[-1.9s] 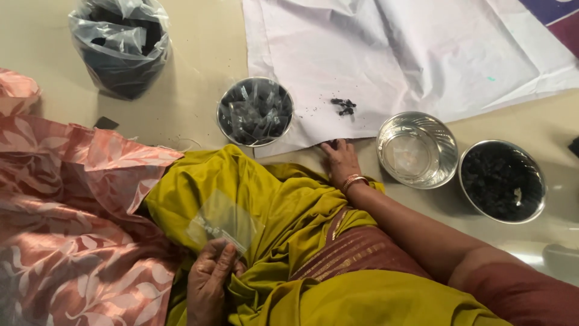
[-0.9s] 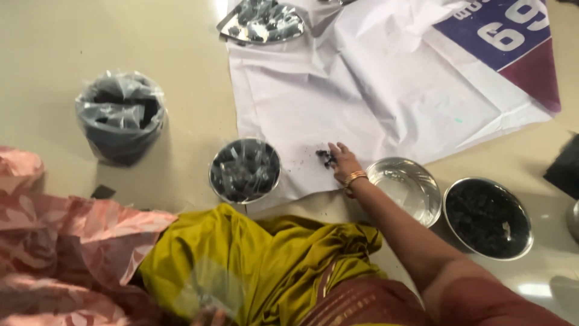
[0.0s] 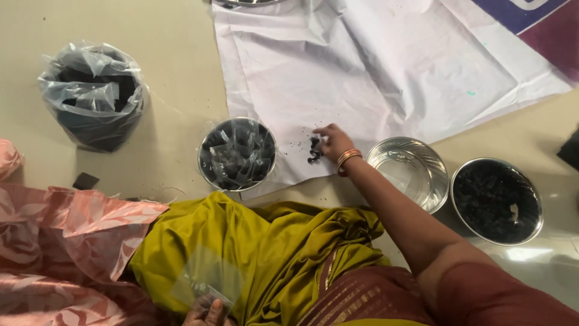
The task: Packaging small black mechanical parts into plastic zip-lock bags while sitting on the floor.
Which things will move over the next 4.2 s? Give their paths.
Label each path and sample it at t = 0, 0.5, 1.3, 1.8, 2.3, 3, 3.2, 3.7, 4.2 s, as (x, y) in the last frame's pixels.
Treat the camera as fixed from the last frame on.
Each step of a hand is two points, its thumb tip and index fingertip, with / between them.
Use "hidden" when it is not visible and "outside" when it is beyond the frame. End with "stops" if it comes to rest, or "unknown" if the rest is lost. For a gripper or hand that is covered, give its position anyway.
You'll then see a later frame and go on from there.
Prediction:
small clear zip-lock bag: (208, 279) (206, 281) (207, 279) (237, 238) (270, 247) (271, 256) (273, 262) (285, 271) (279, 282)
bunch of small black parts: (315, 150) (322, 149) (315, 152) (326, 151) (337, 150) stops
left hand: (216, 304)/(214, 296) (214, 306)/(215, 299) (220, 307)/(221, 297) (242, 262)/(241, 262) (269, 252)/(268, 249) (276, 260)/(263, 265) (279, 259)/(269, 266) (302, 288)/(277, 263) (292, 275)/(267, 243)
right hand: (322, 145)/(316, 136) (338, 135)/(335, 128) (312, 159)/(310, 149) (309, 158)/(309, 156) (287, 237)/(282, 237) (282, 251)/(267, 220) (292, 262)/(276, 246) (316, 278)/(270, 240) (302, 292)/(262, 249)

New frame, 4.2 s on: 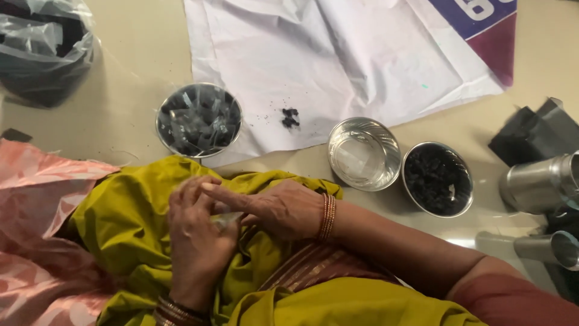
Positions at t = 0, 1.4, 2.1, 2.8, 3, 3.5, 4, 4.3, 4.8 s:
small clear zip-lock bag: (224, 219) hidden (234, 177) (243, 174) (248, 174) (261, 183) (260, 184) (264, 183) (266, 184)
bunch of small black parts: (289, 118) (289, 118) (289, 118) (278, 129) (250, 156) (246, 179) (254, 178) stops
left hand: (238, 217)/(215, 184) (239, 222)/(227, 196) (248, 177)/(240, 172) (254, 177)/(239, 165) (259, 182)/(242, 164) (268, 189)/(258, 168) stops
right hand: (246, 229)/(211, 181) (236, 242)/(215, 178) (295, 143)/(284, 128) (284, 135)/(278, 130) (260, 167)/(252, 160) (254, 182)/(245, 176) (259, 176)/(250, 173) (259, 178)/(254, 168) (256, 177)/(247, 172)

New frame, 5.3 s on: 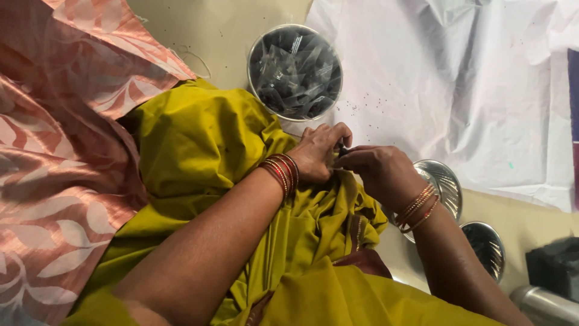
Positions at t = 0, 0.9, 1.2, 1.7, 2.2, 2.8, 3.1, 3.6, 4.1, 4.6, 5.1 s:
small clear zip-lock bag: (337, 158) (340, 163) (341, 167) (345, 166) (346, 164) (343, 162) (364, 164) (361, 172) (346, 160) (331, 167) (331, 161)
bunch of small black parts: (342, 151) (356, 158) (351, 161) (342, 160) (339, 164) (326, 165) (331, 164) (323, 167) (317, 152) hidden hidden
left hand: (338, 170)/(347, 143) (331, 163)/(348, 146) (347, 176)/(356, 149) (342, 174)/(361, 150) (341, 172)/(361, 148) (350, 174)/(361, 145) (359, 181)/(379, 169) (358, 182)/(378, 165) (345, 176)/(370, 149) (334, 177)/(357, 151) (334, 170)/(350, 142)
right hand: (354, 171)/(337, 167) (371, 178)/(356, 172) (371, 169)/(362, 176) (376, 154)/(364, 161) (380, 159)/(372, 164) (385, 147)/(372, 150) (344, 148)/(334, 147) (350, 154)/(339, 149) (395, 164)/(396, 150) (350, 176)/(346, 166) (352, 182)/(349, 171)

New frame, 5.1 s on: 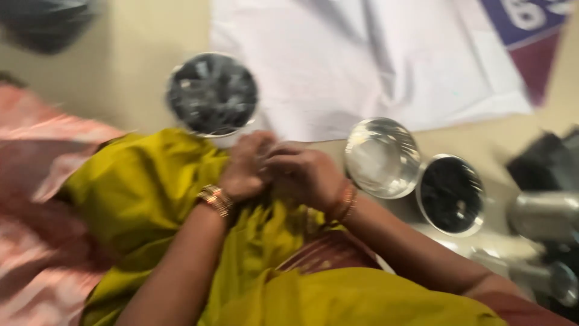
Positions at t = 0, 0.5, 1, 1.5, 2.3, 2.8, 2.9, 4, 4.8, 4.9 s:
small clear zip-lock bag: (265, 165) (264, 168) (262, 158) (261, 155) (243, 147) (243, 143) (243, 142) (252, 139) (256, 140) (259, 139)
bunch of small black parts: hidden hidden (262, 156) (260, 155) (243, 148) (242, 145) (243, 143) (252, 141) (255, 141) (257, 141)
bunch of small black parts: hidden hidden hidden hidden (470, 175) (316, 94) (285, 93) stops
left hand: (272, 171)/(273, 141) (273, 173)/(273, 148) (273, 169)/(269, 145) (271, 164)/(266, 146) (257, 153)/(247, 139) (259, 150)/(248, 136) (259, 148)/(247, 135) (260, 152)/(256, 130) (265, 153)/(259, 135) (268, 152)/(260, 134)
right hand: (275, 175)/(267, 168) (274, 186)/(270, 177) (349, 154)/(339, 140) (430, 193)/(431, 184) (477, 168)/(474, 164) (342, 82)/(340, 76) (336, 80)/(336, 72) (283, 96)/(287, 85) (273, 118)/(270, 106) (260, 139)/(255, 131)

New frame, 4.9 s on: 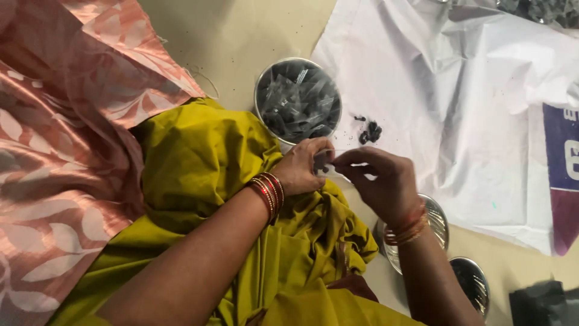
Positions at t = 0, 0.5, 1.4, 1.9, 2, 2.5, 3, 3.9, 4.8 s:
small clear zip-lock bag: (323, 163) (318, 164) (319, 163) (319, 161) (319, 162) (321, 154) (329, 164) (347, 164) (284, 109)
bunch of small black parts: (370, 132) (370, 132) (365, 131) (370, 132) (370, 132) (370, 132) (370, 132) (370, 132) (354, 107)
left hand: (324, 179)/(327, 159) (321, 181)/(324, 163) (322, 181)/(325, 161) (320, 179)/(325, 161) (321, 179)/(324, 161) (337, 185)/(323, 141) (334, 160)/(333, 153) (331, 155)/(330, 154) (286, 123)/(275, 94)
right hand: (340, 170)/(339, 159) (362, 161)/(362, 157) (362, 145)/(362, 134) (375, 142)/(378, 133) (378, 146)/(379, 138) (330, 178)/(335, 162) (349, 172)/(349, 164) (348, 178)/(358, 165) (389, 112)/(390, 109)

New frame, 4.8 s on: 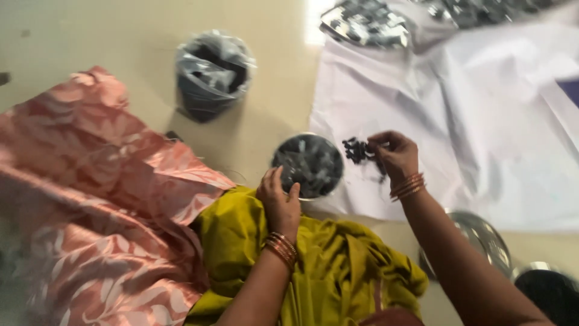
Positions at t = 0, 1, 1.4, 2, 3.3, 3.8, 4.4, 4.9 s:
small clear zip-lock bag: (289, 176) (292, 162) (293, 162) hidden hidden hidden hidden hidden
small clear zip-lock bag: hidden hidden hidden hidden hidden (452, 236) (441, 233) (420, 215)
bunch of small black parts: (358, 150) (382, 162) stops
left hand: (296, 184)/(278, 168) (306, 175)/(293, 167) (306, 177)/(297, 169) (267, 167)/(258, 168) (297, 214)/(289, 221) (290, 208)/(284, 210) (291, 202)/(287, 204) (319, 204)/(321, 198)
right hand: (370, 143)/(370, 141) (303, 135)/(300, 133) (297, 145)/(297, 148) (355, 194)/(352, 189) (373, 232)/(366, 229) (506, 231)/(501, 227) (431, 242)/(444, 219) (427, 225)/(419, 219)

